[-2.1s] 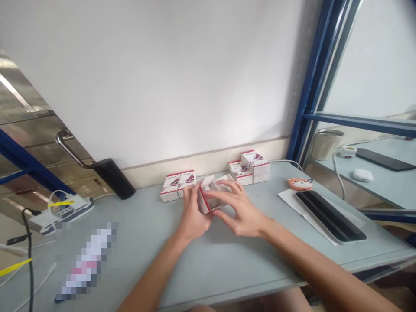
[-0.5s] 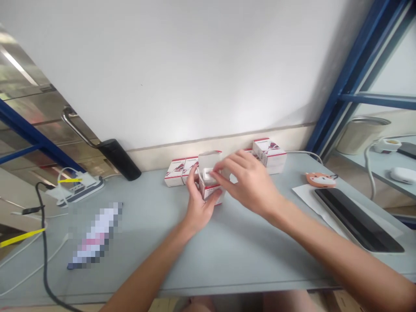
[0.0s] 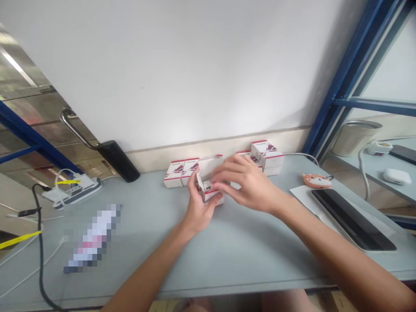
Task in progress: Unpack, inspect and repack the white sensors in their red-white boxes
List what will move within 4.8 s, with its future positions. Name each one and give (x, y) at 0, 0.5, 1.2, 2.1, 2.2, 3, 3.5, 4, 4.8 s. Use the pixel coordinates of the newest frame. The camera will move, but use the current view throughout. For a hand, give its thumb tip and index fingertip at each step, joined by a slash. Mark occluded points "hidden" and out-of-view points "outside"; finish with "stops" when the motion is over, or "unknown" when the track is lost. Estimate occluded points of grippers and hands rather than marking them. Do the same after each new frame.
red-white sensor box: (209, 185) (214, 184) (212, 186) (216, 191) (217, 191) (215, 191) (205, 182) (169, 164) (172, 166)
red-white sensor box: (244, 155) (244, 155) (244, 155) (244, 155) (244, 155) (244, 155) (244, 155) (244, 155) (230, 168)
left hand: (220, 193)/(198, 168) (220, 194)/(198, 169) (221, 193)/(205, 169) (220, 191)/(211, 174) (220, 191)/(215, 178) (220, 192)/(206, 171) (193, 173)/(188, 172) unknown
right hand: (219, 179)/(216, 179) (248, 164)/(246, 165) (237, 176)/(211, 169) (220, 179)/(215, 178) (222, 177)/(215, 177) (223, 179)/(220, 178) (211, 202)/(215, 168) (165, 177)/(159, 173) (241, 175)/(232, 165)

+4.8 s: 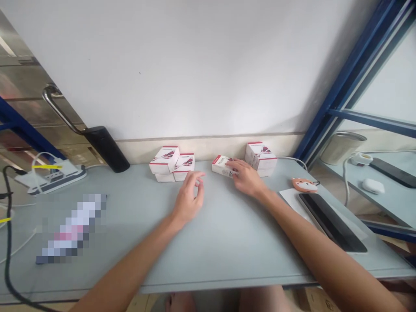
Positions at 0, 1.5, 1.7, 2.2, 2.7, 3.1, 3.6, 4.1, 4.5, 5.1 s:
red-white sensor box: (224, 166) (220, 181) (211, 179) (208, 179) (220, 178) (220, 176) (225, 180) (211, 182) stops
white motion sensor: hidden hidden hidden (213, 176) (225, 174) (258, 144) (244, 150) (216, 175) (223, 180) (208, 174)
clear plastic bag: hidden hidden hidden (219, 172) (228, 173) (253, 146) (242, 151) (221, 170) (244, 158) (224, 167)
left hand: (200, 185)/(206, 176) (223, 190)/(222, 176) (220, 188)/(215, 174) (219, 185)/(208, 181) (219, 186)/(220, 175) (214, 179)/(212, 162) (210, 189)/(221, 180) (212, 170)/(221, 168) (218, 176)/(226, 174) (202, 167)/(214, 165)
right hand: (234, 176)/(226, 164) (227, 166)/(224, 166) (222, 179)/(217, 175) (227, 171)/(223, 168) (233, 166)/(232, 169) (277, 138)/(277, 144) (262, 143)/(261, 150) (231, 162)/(229, 164) (260, 143)/(261, 145) (228, 164)/(224, 155)

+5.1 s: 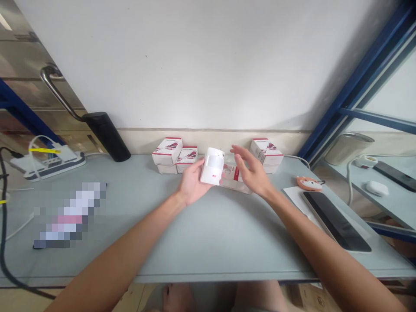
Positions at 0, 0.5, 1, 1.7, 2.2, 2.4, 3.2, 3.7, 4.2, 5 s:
white motion sensor: (213, 166) (223, 175) (224, 175) (226, 186) (227, 186) (226, 184) (199, 158) (206, 165) (212, 170) (211, 168)
clear plastic bag: (231, 162) (231, 162) (231, 162) (231, 162) (231, 162) (231, 162) (231, 162) (240, 136) (241, 136) (228, 142)
left hand: (207, 158)/(219, 157) (218, 169)/(227, 162) (218, 168)/(229, 163) (220, 178)/(234, 172) (222, 177)/(234, 173) (221, 175)/(234, 172) (191, 153)/(203, 148) (199, 159)/(208, 154) (206, 163)/(217, 160) (206, 157)/(215, 157)
right hand: (235, 157)/(230, 148) (235, 153)/(229, 169) (244, 147)/(237, 158) (290, 129)/(284, 131) (290, 133)/(285, 138) (280, 135)/(274, 142) (239, 157)/(232, 154) (246, 139)/(245, 144) (239, 145)/(239, 146) (227, 154)/(222, 150)

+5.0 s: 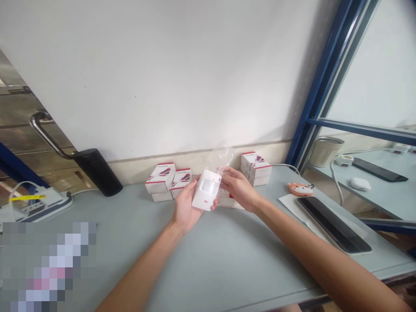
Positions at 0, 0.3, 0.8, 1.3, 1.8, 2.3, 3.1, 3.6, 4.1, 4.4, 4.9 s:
red-white sensor box: (225, 197) (225, 197) (225, 197) (225, 197) (225, 197) (225, 197) (225, 197) (225, 197) (225, 197) (225, 197) (218, 191)
white motion sensor: (207, 190) (209, 193) (218, 188) (215, 189) (216, 191) (207, 183) (212, 181) (212, 188) (215, 178) (204, 186) (215, 190)
clear plastic bag: (219, 162) (216, 163) (209, 177) (213, 182) (216, 188) (205, 182) (212, 181) (212, 188) (214, 178) (206, 186) (214, 190)
left hand: (200, 180)/(209, 178) (209, 185)/(209, 183) (215, 196)/(216, 185) (215, 197)/(214, 185) (221, 208)/(215, 194) (198, 178)/(198, 176) (210, 189)/(204, 175) (201, 176)/(211, 186) (203, 178)/(205, 186) (192, 173)/(198, 186) (204, 176)/(209, 179)
right hand: (220, 174)/(215, 170) (219, 176)/(211, 168) (216, 193)/(214, 176) (218, 203)/(216, 198) (220, 207)/(214, 201) (220, 179)/(223, 188) (229, 171)/(231, 174) (225, 173)/(229, 182) (231, 171)/(233, 178) (217, 187)/(220, 188) (216, 208)/(205, 176)

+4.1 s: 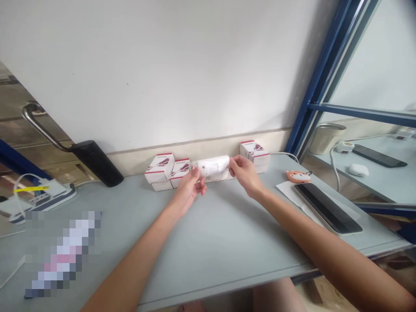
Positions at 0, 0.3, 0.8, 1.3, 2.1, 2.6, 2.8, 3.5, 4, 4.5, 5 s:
red-white sensor box: (220, 178) (220, 178) (215, 177) (211, 176) (205, 179) (202, 177) (197, 181) (191, 181) (207, 177) (206, 180) (190, 173)
white motion sensor: (213, 167) (201, 175) (212, 179) (236, 153) (226, 162) (209, 167) hidden hidden hidden hidden hidden
clear plastic bag: (211, 167) (203, 175) (212, 179) (236, 152) (226, 161) (211, 165) hidden hidden hidden hidden hidden
left hand: (200, 167)/(203, 175) (189, 162)/(196, 175) (201, 165)/(206, 169) (227, 178)/(224, 168) (222, 186)/(210, 163) (218, 179)/(201, 163) (217, 180)/(197, 161) (198, 169)/(180, 164) (218, 183)/(207, 166) (217, 181)/(207, 161) (170, 163)/(173, 160)
right hand: (228, 159)/(230, 167) (214, 175)/(217, 177) (213, 196)/(202, 165) (228, 163)/(236, 139) (217, 174)/(229, 140) (213, 175)/(217, 149) (209, 182)/(202, 165) (210, 175)/(208, 165) (207, 182)/(203, 164) (214, 173)/(206, 160) (188, 200)/(197, 165)

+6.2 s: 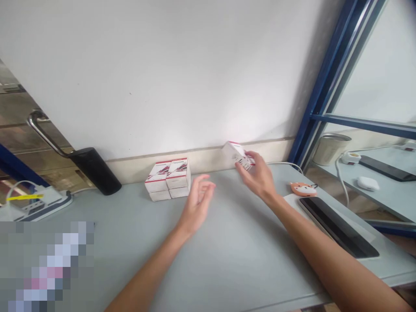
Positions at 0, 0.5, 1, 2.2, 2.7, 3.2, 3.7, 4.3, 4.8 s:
red-white sensor box: (238, 156) (204, 181) (213, 191) (207, 186) stops
small white mounting bracket: hidden hidden hidden hidden (216, 167) (231, 181) (230, 184) (229, 189) (229, 189)
left hand: (207, 185)/(207, 177) (213, 192)/(197, 169) (213, 200)/(206, 179) (212, 197)/(199, 168) (207, 193)/(204, 169) (207, 192)/(197, 171) (201, 190)/(207, 175) (203, 193)/(206, 170) (203, 193)/(207, 170)
right hand: (237, 165)/(244, 155) (209, 199)/(213, 172) (217, 182)/(216, 169) (220, 181)/(221, 187) (223, 171)/(223, 171) (230, 178)/(230, 177) (216, 186)/(210, 190) (240, 173)/(233, 174) (227, 178)/(223, 179)

